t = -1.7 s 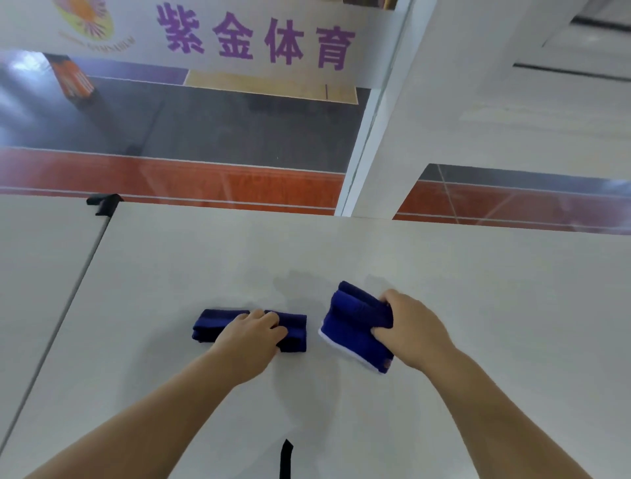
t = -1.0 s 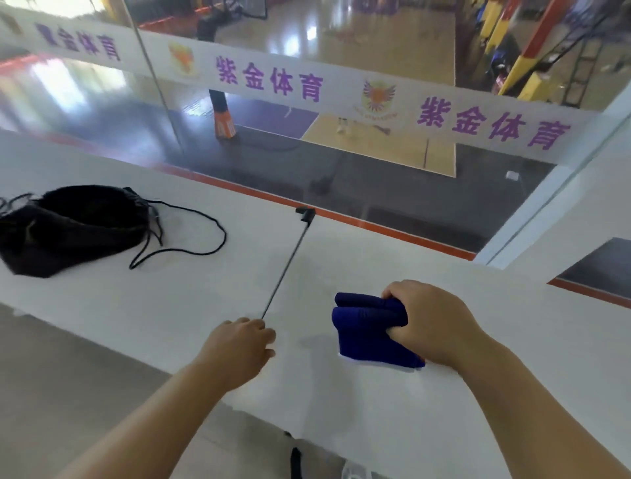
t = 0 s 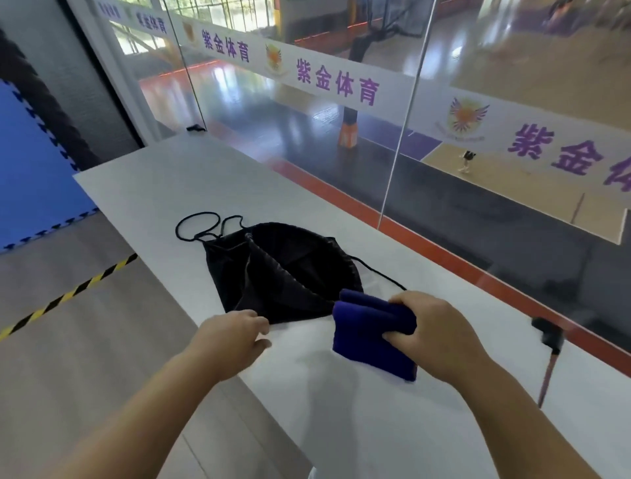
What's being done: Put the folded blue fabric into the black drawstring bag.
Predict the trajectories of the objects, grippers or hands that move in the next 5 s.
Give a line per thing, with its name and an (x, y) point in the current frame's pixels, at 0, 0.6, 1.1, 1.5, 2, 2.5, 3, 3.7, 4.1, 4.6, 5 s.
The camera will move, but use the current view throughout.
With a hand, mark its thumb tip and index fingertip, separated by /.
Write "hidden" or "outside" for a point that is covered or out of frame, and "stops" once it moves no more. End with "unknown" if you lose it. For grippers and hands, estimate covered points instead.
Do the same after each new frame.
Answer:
folded blue fabric with white edge: (375, 334) (337, 261) (322, 262) (303, 254) (296, 250) (302, 247) stops
black drawstring bag: (281, 272) (283, 283) (277, 294) (277, 267) (279, 269) (284, 267) (283, 245) stops
left hand: (275, 332)/(272, 324) (277, 240)/(280, 235) (265, 240)/(283, 223) (265, 214)/(292, 179) (271, 205)/(290, 179) (282, 187)/(292, 175) (360, 358)/(365, 341) outside outside outside outside
right hand: (384, 329)/(381, 311) (341, 251)/(342, 239) (326, 249)/(323, 240) (301, 235)/(310, 223) (298, 244)/(314, 238) (312, 248)/(327, 235) outside/(452, 453) outside outside outside outside

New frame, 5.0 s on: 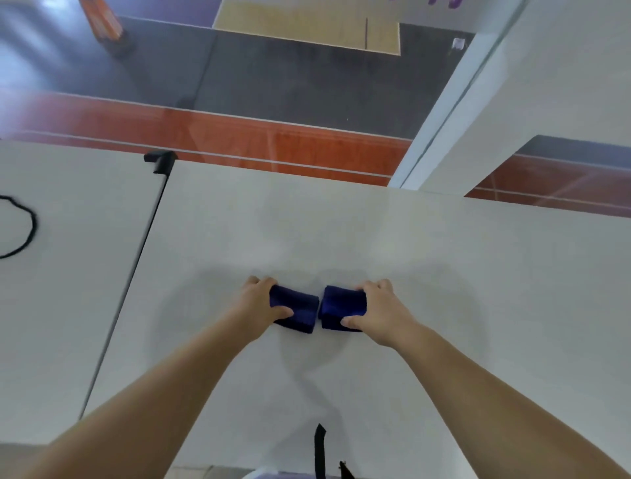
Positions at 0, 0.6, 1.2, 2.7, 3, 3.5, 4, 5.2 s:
small folded blue fabric: (294, 308) (280, 316) (222, 337) outside outside outside hidden hidden
small folded blue fabric: (343, 308) (343, 320) (241, 372) outside outside outside hidden hidden
left hand: (290, 307)/(278, 287) (266, 322)/(263, 317) (198, 361)/(206, 356) outside outside outside outside outside
right hand: (340, 319)/(356, 293) (354, 325)/(355, 321) (250, 370)/(239, 358) outside outside outside outside outside

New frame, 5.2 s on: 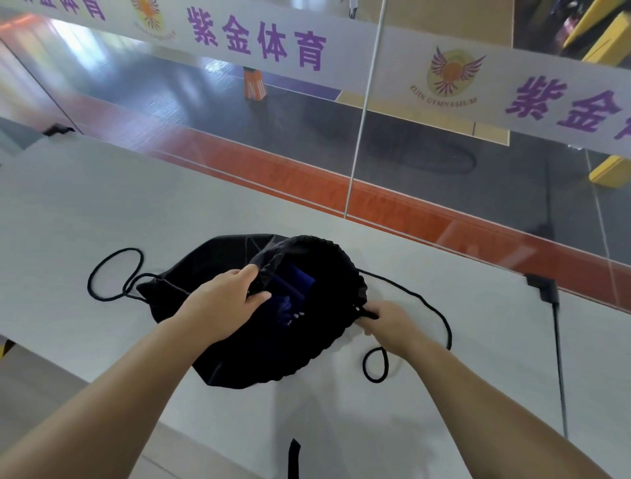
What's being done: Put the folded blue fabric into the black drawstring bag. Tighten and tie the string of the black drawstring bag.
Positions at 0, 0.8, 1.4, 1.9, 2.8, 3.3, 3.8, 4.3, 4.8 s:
black drawstring bag: (264, 312) (267, 285) (256, 258) (273, 287) (291, 287) (281, 287) (286, 287) (288, 293) (296, 291)
left hand: (271, 287)/(252, 286) (159, 207)/(142, 226) (143, 110)/(130, 108) (327, 176)/(334, 178) (319, 168)/(305, 159) (280, 177)/(276, 172) (295, 184)/(291, 177) (266, 179)/(263, 154) (240, 222)/(234, 220)
right hand: (355, 317)/(360, 327) (374, 188)/(376, 209) (373, 95)/(342, 113) (302, 33)/(287, 85) (318, 180)/(318, 201) (440, 208)/(464, 233) (348, 251)/(368, 213) (310, 171)/(317, 199) (353, 193)/(371, 216)

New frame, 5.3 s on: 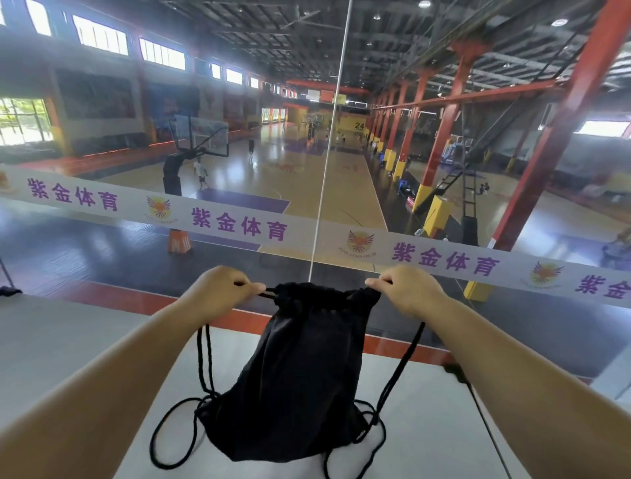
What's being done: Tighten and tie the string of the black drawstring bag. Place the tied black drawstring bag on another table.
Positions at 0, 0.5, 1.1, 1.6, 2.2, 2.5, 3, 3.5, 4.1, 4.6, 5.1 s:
black drawstring bag: (296, 380) (333, 358) (330, 362) (324, 362) (322, 362) (329, 358) (333, 349) (323, 355) outside hidden hidden
left hand: (265, 282)/(246, 302) (238, 264)/(223, 285) (299, 306)/(304, 302) (268, 269)/(251, 287) (312, 330)/(301, 278) (303, 324)/(307, 325) (308, 271)/(303, 287) (290, 266)/(281, 281) (544, 255)/(561, 296) unknown
right hand: (366, 278)/(390, 298) (403, 253)/(410, 275) (381, 274)/(394, 294) (424, 282)/(439, 304) (386, 331)/(402, 322) (385, 333)/(395, 332) (374, 271)/(386, 288) (401, 286)/(428, 307) outside unknown

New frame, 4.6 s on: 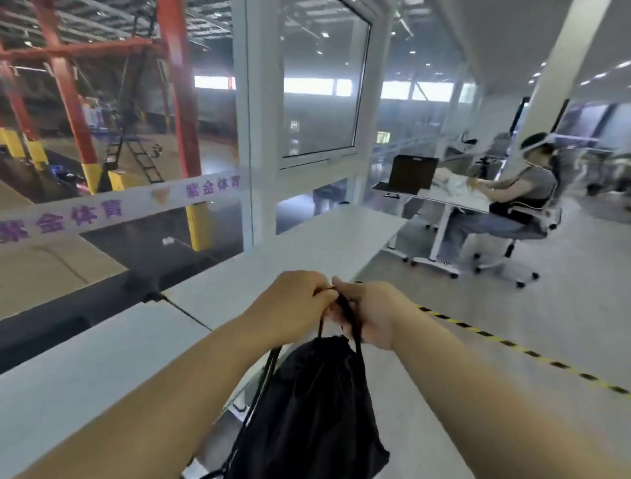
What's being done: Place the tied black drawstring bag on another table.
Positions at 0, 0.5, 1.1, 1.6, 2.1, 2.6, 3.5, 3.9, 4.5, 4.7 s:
black drawstring bag: (314, 415) (489, 466) outside outside outside hidden hidden hidden hidden hidden
left hand: (337, 287)/(332, 308) (498, 417)/(488, 418) outside outside outside outside unknown
right hand: (330, 284)/(321, 301) (523, 407)/(515, 408) outside outside unknown

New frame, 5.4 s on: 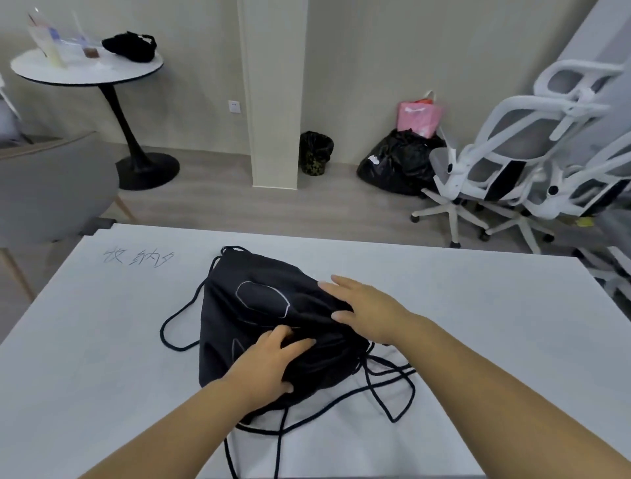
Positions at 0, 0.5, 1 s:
black drawstring bag: (274, 328) (255, 334) (231, 326)
left hand: (293, 381)/(315, 332) (180, 388)/(220, 368) (172, 334)/(193, 315)
right hand: (334, 310)/(320, 279) (288, 372)/(284, 360) (248, 367)/(260, 370)

